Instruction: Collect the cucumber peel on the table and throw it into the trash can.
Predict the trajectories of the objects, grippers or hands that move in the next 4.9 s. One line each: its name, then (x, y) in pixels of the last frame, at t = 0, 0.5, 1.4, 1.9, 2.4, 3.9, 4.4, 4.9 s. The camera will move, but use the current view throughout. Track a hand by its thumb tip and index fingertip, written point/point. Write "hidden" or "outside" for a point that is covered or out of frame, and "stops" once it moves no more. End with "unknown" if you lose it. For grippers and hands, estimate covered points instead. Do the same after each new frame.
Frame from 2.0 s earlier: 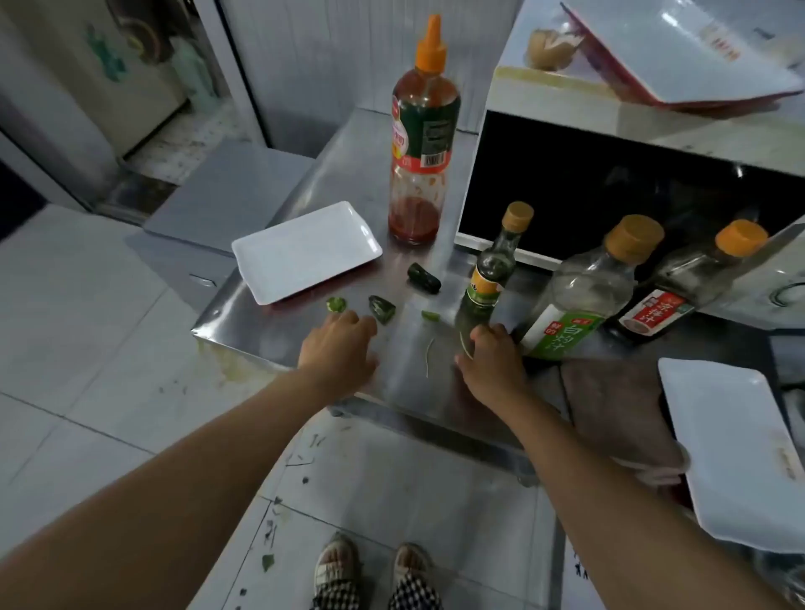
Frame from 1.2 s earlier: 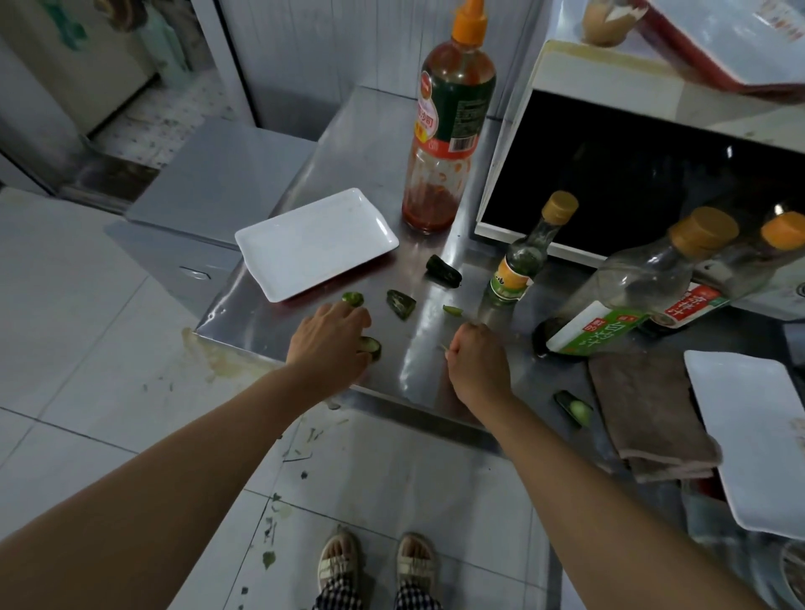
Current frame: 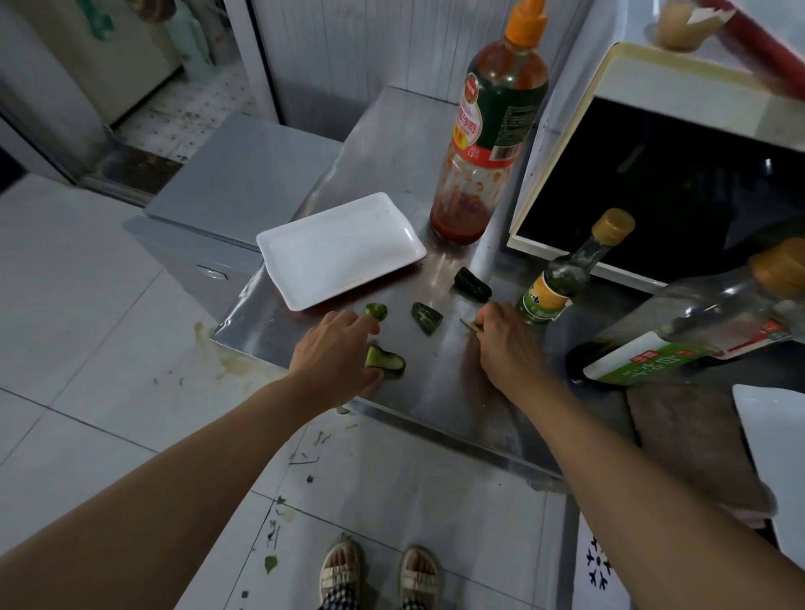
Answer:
cucumber chunk with pale cut face: (385, 360) (385, 360) (385, 360) (385, 360) (385, 360) (509, 330) (516, 326) (531, 318)
small round cucumber end: (376, 311) (376, 311) (375, 305) (386, 299) (385, 344) hidden hidden hidden
small green cucumber sliver: (470, 326) (434, 293) (364, 305) (375, 296) hidden hidden hidden hidden
left hand: (386, 366)/(382, 321) (378, 358)/(371, 313) (357, 356)/(351, 315) (360, 359)/(356, 318) (357, 378)/(354, 329) (431, 327)/(448, 307) (437, 322)/(445, 309) (467, 290)/(467, 271)
right hand: (483, 324)/(482, 316) (437, 295)/(435, 287) (363, 313)/(371, 295) (375, 299)/(380, 289) (379, 348)/(376, 331) (502, 333)/(499, 314) (511, 327)/(507, 306) (526, 317)/(521, 299)

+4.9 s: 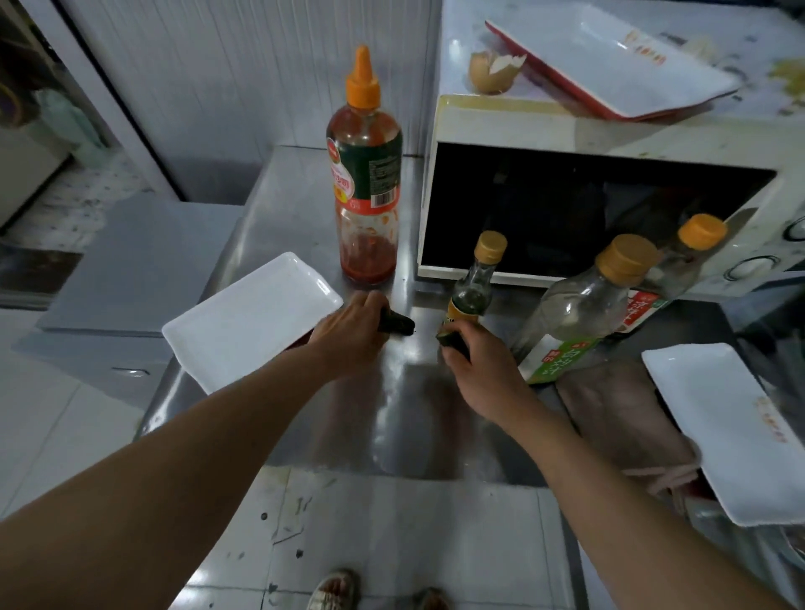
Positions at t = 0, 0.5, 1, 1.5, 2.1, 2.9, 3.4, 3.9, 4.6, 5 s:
cucumber chunk with pale cut face: (453, 341) (445, 345) (455, 359) (525, 395) (689, 460) (691, 471) (666, 451) (666, 444) (678, 450) (682, 453)
dark green cucumber piece: (396, 323) (403, 323) (407, 329) (449, 351) (527, 396) (539, 434) (533, 424) (557, 430) (548, 437) (553, 429)
cucumber piece with pale tip: (551, 439) (551, 439) (551, 439) (551, 439) (551, 439) (551, 439) (551, 439) (551, 439) (555, 451) (568, 438)
left hand: (388, 329)/(383, 311) (397, 322)/(405, 310) (407, 335)/(402, 320) (432, 355)/(450, 344) (528, 421)/(539, 395) (529, 454)/(565, 440) (548, 439)/(547, 422) (564, 438)/(566, 420) (551, 450)/(557, 421) (561, 446)/(564, 420)
right hand: (445, 343)/(437, 327) (441, 351)/(444, 334) (453, 362)/(456, 343) (515, 396)/(518, 373) (661, 448)/(653, 418) (660, 457)/(643, 432) (642, 442)/(630, 416) (634, 436)/(623, 415) (641, 439)/(629, 418) (644, 442)/(631, 416)

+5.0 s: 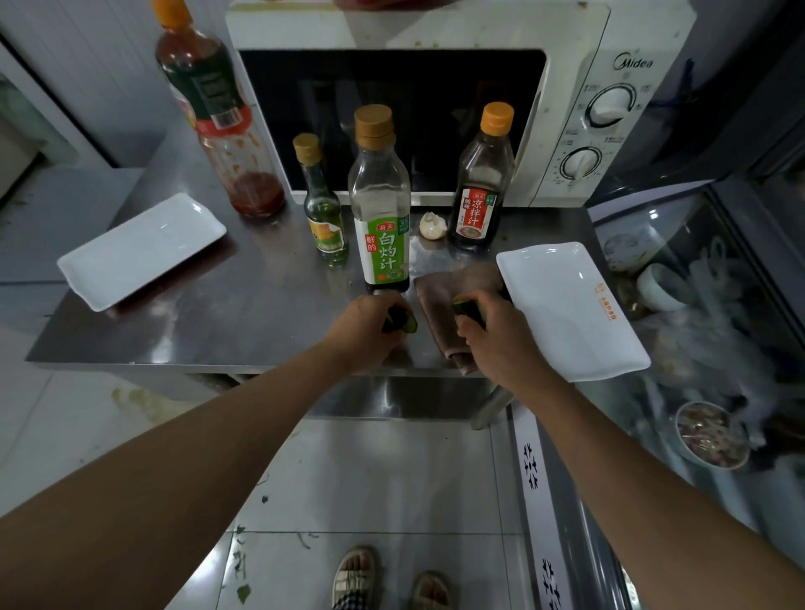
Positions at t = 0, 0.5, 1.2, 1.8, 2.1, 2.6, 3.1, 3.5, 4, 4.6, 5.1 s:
cucumber chunk with pale cut face: (467, 308) (493, 234) (578, 100) (635, 226) (652, 414) hidden hidden hidden hidden hidden hidden
dark green cucumber piece: (395, 317) (394, 247) (399, 113) (400, 233) (403, 313) outside hidden hidden hidden hidden hidden
cucumber piece with pale tip: (407, 323) (415, 256) (428, 127) (422, 251) (420, 341) outside hidden hidden hidden hidden hidden
left hand: (399, 330)/(406, 310) (413, 265)/(416, 237) (418, 137)/(428, 87) (409, 262)/(429, 222) (407, 354)/(443, 314) outside unknown
right hand: (455, 312)/(453, 296) (487, 245)/(478, 219) (570, 111)/(559, 81) (621, 237)/(604, 192) (624, 430)/(630, 373) unknown

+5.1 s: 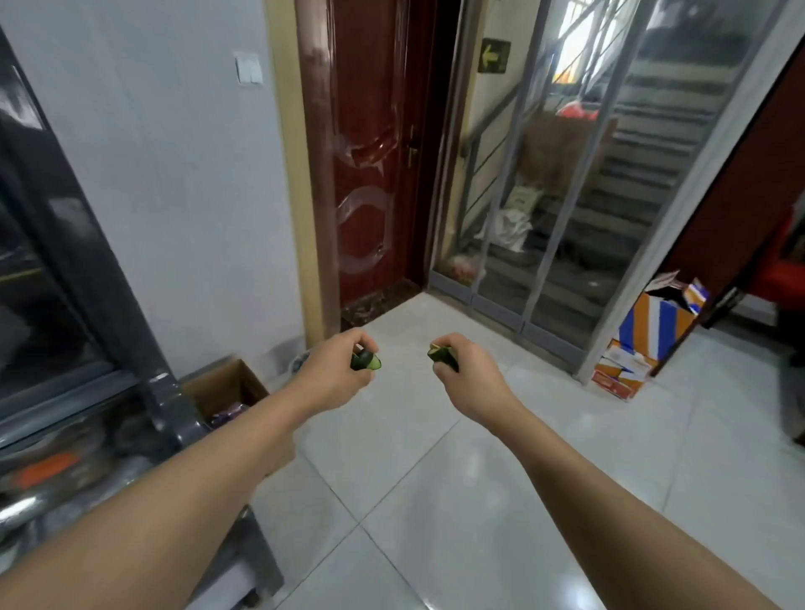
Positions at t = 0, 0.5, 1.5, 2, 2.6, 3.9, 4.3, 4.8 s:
cucumber chunk with pale cut face: (443, 355) (457, 259) (451, 190) (391, 194) (325, 208) (316, 319) (314, 359) (317, 367)
dark green cucumber piece: (360, 358) (405, 265) (422, 204) (369, 209) (321, 226) (325, 328) (319, 364) hidden
cucumber piece with pale tip: (374, 363) (414, 268) (428, 205) (374, 209) (323, 224) (325, 326) (318, 363) hidden
left hand: (372, 369)/(374, 350) (412, 272)/(415, 262) (428, 209)/(428, 201) (374, 211)/(371, 205) (326, 225)/(320, 222) (327, 325)/(320, 328) (322, 362)/(314, 365) (322, 370)/(312, 375)
right hand: (436, 358)/(431, 345) (453, 260)/(449, 254) (450, 190)/(443, 186) (391, 194)/(384, 192) (327, 207)/(319, 209) (319, 319)/(312, 323) (318, 359)/(311, 363) (322, 364)/(309, 371)

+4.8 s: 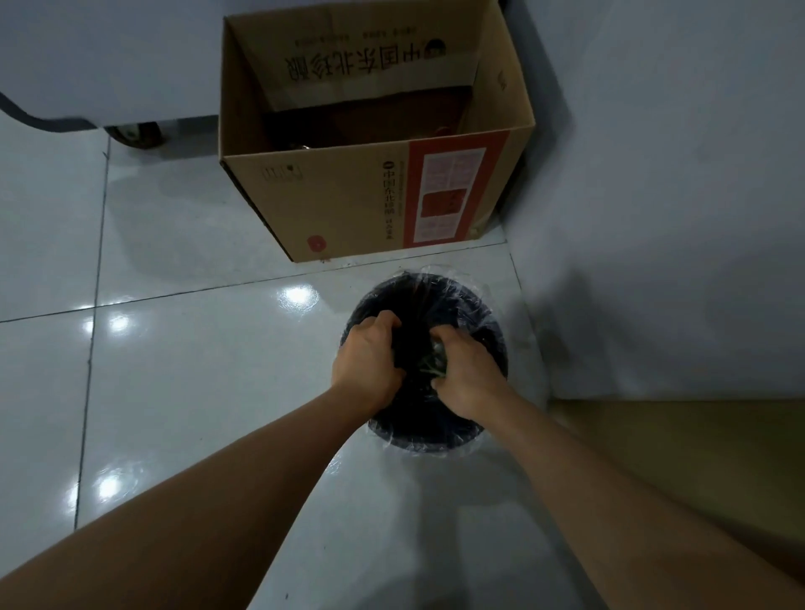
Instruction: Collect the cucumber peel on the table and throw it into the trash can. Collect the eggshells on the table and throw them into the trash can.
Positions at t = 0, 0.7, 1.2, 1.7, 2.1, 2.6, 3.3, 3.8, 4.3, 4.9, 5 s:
left hand: (401, 364)/(397, 324) (378, 315)/(355, 175) unknown
right hand: (434, 380)/(430, 329) (577, 346)/(550, 186) unknown

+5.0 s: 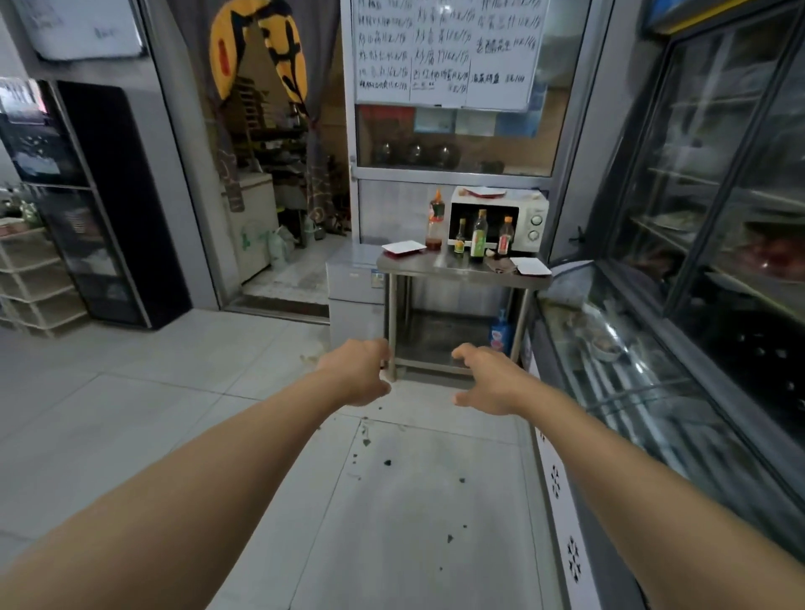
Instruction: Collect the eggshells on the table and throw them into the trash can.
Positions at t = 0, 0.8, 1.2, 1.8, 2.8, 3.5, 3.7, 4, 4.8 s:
left hand: (388, 384)/(387, 354) (394, 270)/(394, 258) (409, 253)/(410, 243) (440, 228)/(441, 220) (465, 221)/(466, 217) (470, 237)/(467, 233) (470, 240)/(466, 236) (470, 242)/(466, 237) (482, 237)/(472, 231)
right hand: (448, 397)/(452, 350) (422, 274)/(427, 254) (435, 256)/(443, 240) (464, 232)/(470, 221) (492, 229)/(497, 224) (495, 246)/(493, 242) (493, 248)/(491, 243) stops

